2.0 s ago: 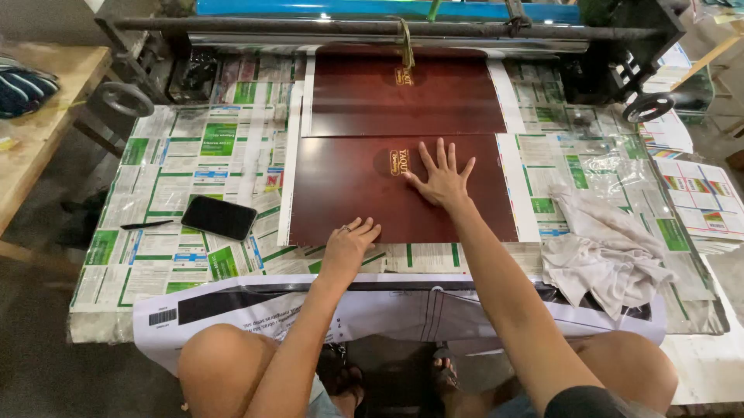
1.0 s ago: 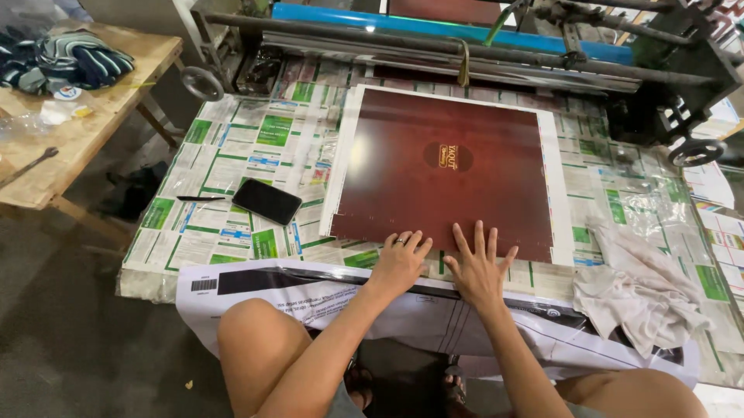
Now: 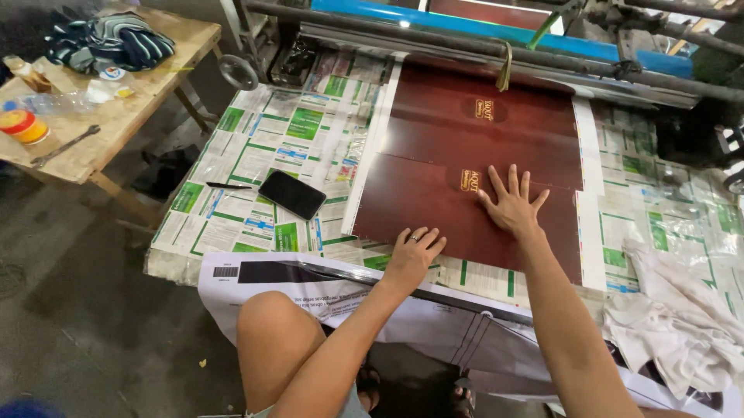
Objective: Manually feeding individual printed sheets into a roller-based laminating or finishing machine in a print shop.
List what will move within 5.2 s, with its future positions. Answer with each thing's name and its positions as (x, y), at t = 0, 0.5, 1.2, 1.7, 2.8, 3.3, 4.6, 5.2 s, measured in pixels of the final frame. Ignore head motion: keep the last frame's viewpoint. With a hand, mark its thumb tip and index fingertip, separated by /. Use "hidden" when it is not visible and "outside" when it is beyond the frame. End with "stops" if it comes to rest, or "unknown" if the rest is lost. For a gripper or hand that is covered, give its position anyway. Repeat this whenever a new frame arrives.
maroon printed sheet: (470, 188) (470, 188) (476, 178) (477, 152) (480, 111) hidden hidden hidden
maroon printed sheet: hidden hidden hidden (467, 242) (467, 242) (512, 191) (489, 119) (491, 108)
left hand: (430, 255)/(442, 238) (433, 254)/(443, 243) (443, 281)/(450, 253) (435, 277)/(447, 253) (439, 263)/(440, 247) (449, 284)/(453, 251) (440, 262)/(444, 246) (439, 255)/(441, 241)
right hand: (478, 193)/(492, 166) (459, 269)/(476, 229) (467, 262)/(477, 235) (464, 239)/(481, 209) (464, 275)/(474, 238) (505, 236)/(509, 220) (477, 204)/(497, 174) (462, 276)/(474, 237)

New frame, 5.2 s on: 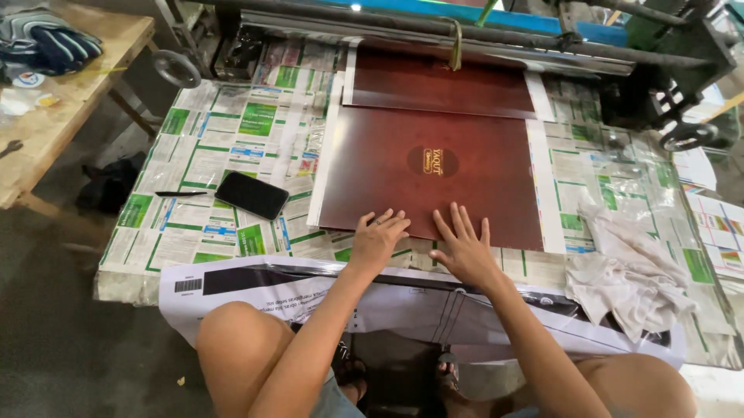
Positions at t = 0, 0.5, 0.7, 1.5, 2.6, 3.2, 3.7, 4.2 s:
maroon printed sheet: (431, 161) (442, 142) (441, 144) (443, 101) (448, 71) hidden hidden hidden
maroon printed sheet: hidden hidden hidden (431, 192) (442, 157) (438, 140) (438, 105) (439, 89)
left hand: (406, 234)/(406, 220) (411, 254)/(414, 227) (411, 254)/(414, 229) (408, 248)/(412, 228) (419, 243)/(428, 224) (413, 249)/(411, 228) (402, 245)/(411, 229) (388, 239)/(402, 219)
right hand: (430, 252)/(437, 213) (440, 237)/(448, 208) (434, 246)/(449, 215) (438, 192)/(452, 161) (471, 212)/(461, 197) (441, 239)/(455, 207) (438, 193)/(452, 162) (436, 171)/(452, 142)

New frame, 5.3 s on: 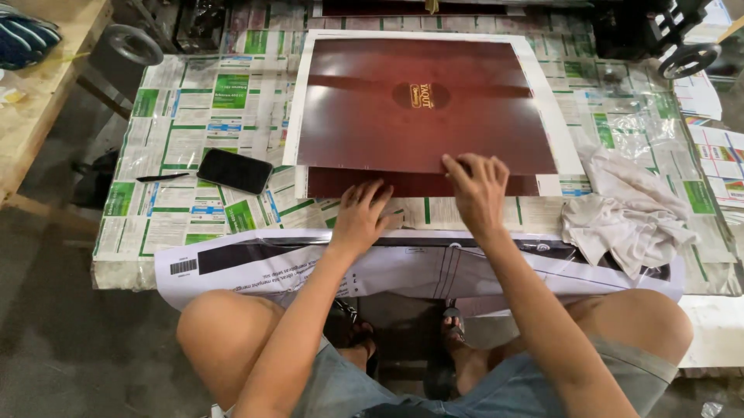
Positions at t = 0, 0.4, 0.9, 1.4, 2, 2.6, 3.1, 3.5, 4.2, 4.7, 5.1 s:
maroon printed sheet: (421, 98) (416, 96) (412, 54) (414, 33) (418, 25) hidden hidden hidden hidden hidden hidden
maroon printed sheet: (421, 185) (421, 185) (421, 185) (421, 185) (421, 122) (422, 104) (416, 68) (416, 43) (423, 24) hidden hidden
maroon printed sheet: hidden hidden hidden hidden hidden hidden (414, 153) (414, 153) (416, 123) (416, 112) (421, 97)
left hand: (388, 217)/(389, 188) (390, 210)/(389, 189) (388, 210)/(387, 186) (391, 211)/(388, 192) (385, 202)/(400, 192) (389, 216)/(386, 190) (385, 220)/(387, 193) (384, 216)/(386, 192) (379, 189)/(376, 180) (398, 213)/(387, 187) (387, 199)/(381, 178)
right hand: (447, 171)/(448, 158) (427, 204)/(441, 167) (426, 153)/(439, 119) (426, 129)/(442, 97) (446, 180)/(435, 166) (426, 215)/(438, 179) (420, 169)/(435, 135) (420, 143)/(435, 110) (447, 193)/(439, 162) (442, 193)/(449, 161) (434, 191)/(448, 157)

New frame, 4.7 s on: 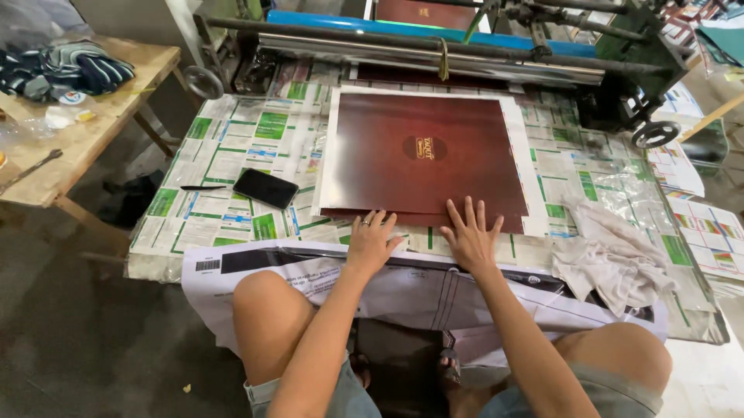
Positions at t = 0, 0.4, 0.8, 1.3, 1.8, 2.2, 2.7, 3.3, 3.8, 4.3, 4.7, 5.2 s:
maroon printed sheet: (424, 147) (429, 137) (429, 113) (427, 90) (430, 84) hidden hidden hidden hidden hidden hidden hidden
maroon printed sheet: hidden hidden (419, 162) (419, 162) (419, 162) (428, 136) (423, 132) (425, 108) (429, 89) (435, 83) hidden hidden
maroon printed sheet: hidden hidden hidden hidden hidden hidden hidden (427, 148) (427, 148) (441, 160) (448, 142) (442, 136)
left hand: (401, 238)/(393, 215) (392, 226)/(389, 207) (393, 230)/(388, 212) (390, 226)/(386, 209) (394, 221)/(394, 201) (396, 236)/(392, 214) (394, 240)/(390, 218) (396, 243)/(390, 221) (401, 245)/(390, 219) (401, 240)/(392, 206) (391, 231)/(373, 198) (391, 234)/(381, 202)
right hand: (441, 225)/(449, 198) (434, 223)/(448, 196) (432, 196)/(445, 170) (427, 178)/(444, 151) (437, 227)/(435, 203) (448, 212)/(452, 193) (433, 221)/(446, 196) (434, 188)/(447, 164) (425, 188)/(441, 161) (441, 215)/(444, 188) (441, 223)/(447, 203) (432, 225)/(444, 198)

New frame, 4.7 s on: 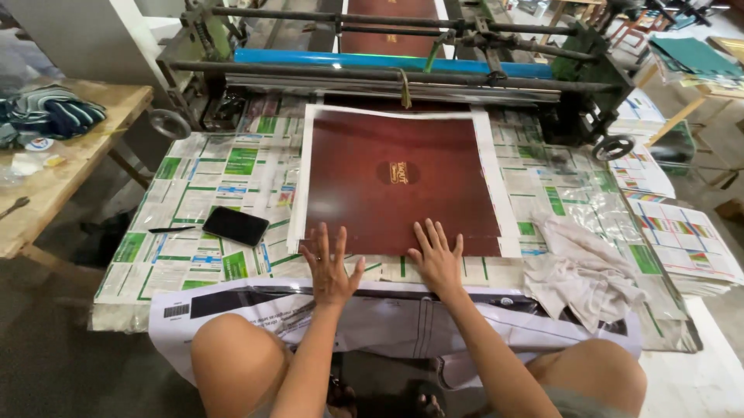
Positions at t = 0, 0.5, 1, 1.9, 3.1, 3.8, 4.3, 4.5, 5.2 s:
maroon printed sheet: (399, 173) (398, 166) (397, 140) (400, 116) hidden hidden hidden hidden hidden
maroon printed sheet: hidden hidden (399, 223) (397, 190) (394, 148) (391, 125) (399, 114) (399, 114) hidden
maroon printed sheet: hidden hidden hidden hidden (372, 175) (372, 175) (372, 175) (393, 170) (385, 162)
left hand: (363, 258)/(342, 228) (363, 262)/(351, 231) (361, 262)/(352, 239) (358, 255)/(346, 233) (364, 259)/(364, 237) (359, 255)/(359, 234) (360, 249)/(359, 232) (360, 252)/(373, 240) (365, 255)/(367, 240)
right hand: (413, 247)/(418, 227) (405, 249)/(415, 221) (403, 213)/(414, 188) (411, 252)/(409, 228) (404, 232)/(412, 202) (398, 203)/(409, 175) (413, 256)/(407, 229) (425, 213)/(419, 208) (401, 260)/(412, 227)

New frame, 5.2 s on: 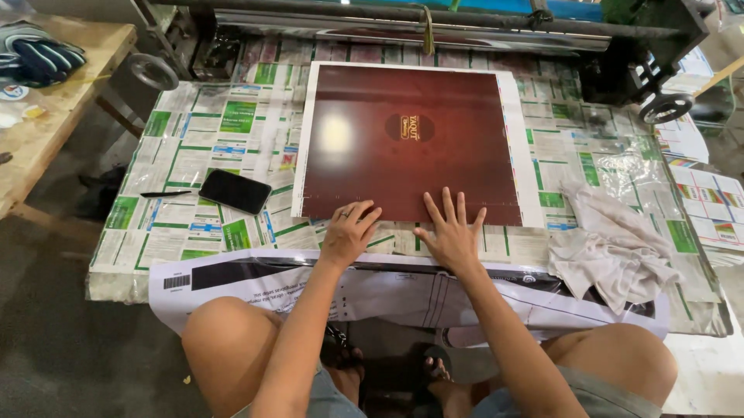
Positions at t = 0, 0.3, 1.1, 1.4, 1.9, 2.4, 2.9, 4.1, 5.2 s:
maroon printed sheet: (409, 128) (412, 104) (410, 78) (412, 64) (412, 64) hidden hidden hidden hidden
maroon printed sheet: (411, 199) (411, 199) (411, 199) (411, 199) (413, 138) (409, 133) (411, 98) (416, 71) hidden
maroon printed sheet: hidden hidden hidden hidden (411, 195) (411, 195) (411, 195) (411, 195) (414, 110)
right hand: (414, 231)/(427, 195) (412, 197)/(426, 164) (414, 163)/(428, 133) (408, 203)/(424, 165) (442, 175)/(441, 165) (421, 235)/(432, 201) (418, 190)/(430, 158) (427, 232)/(424, 200) (423, 200)/(432, 172)

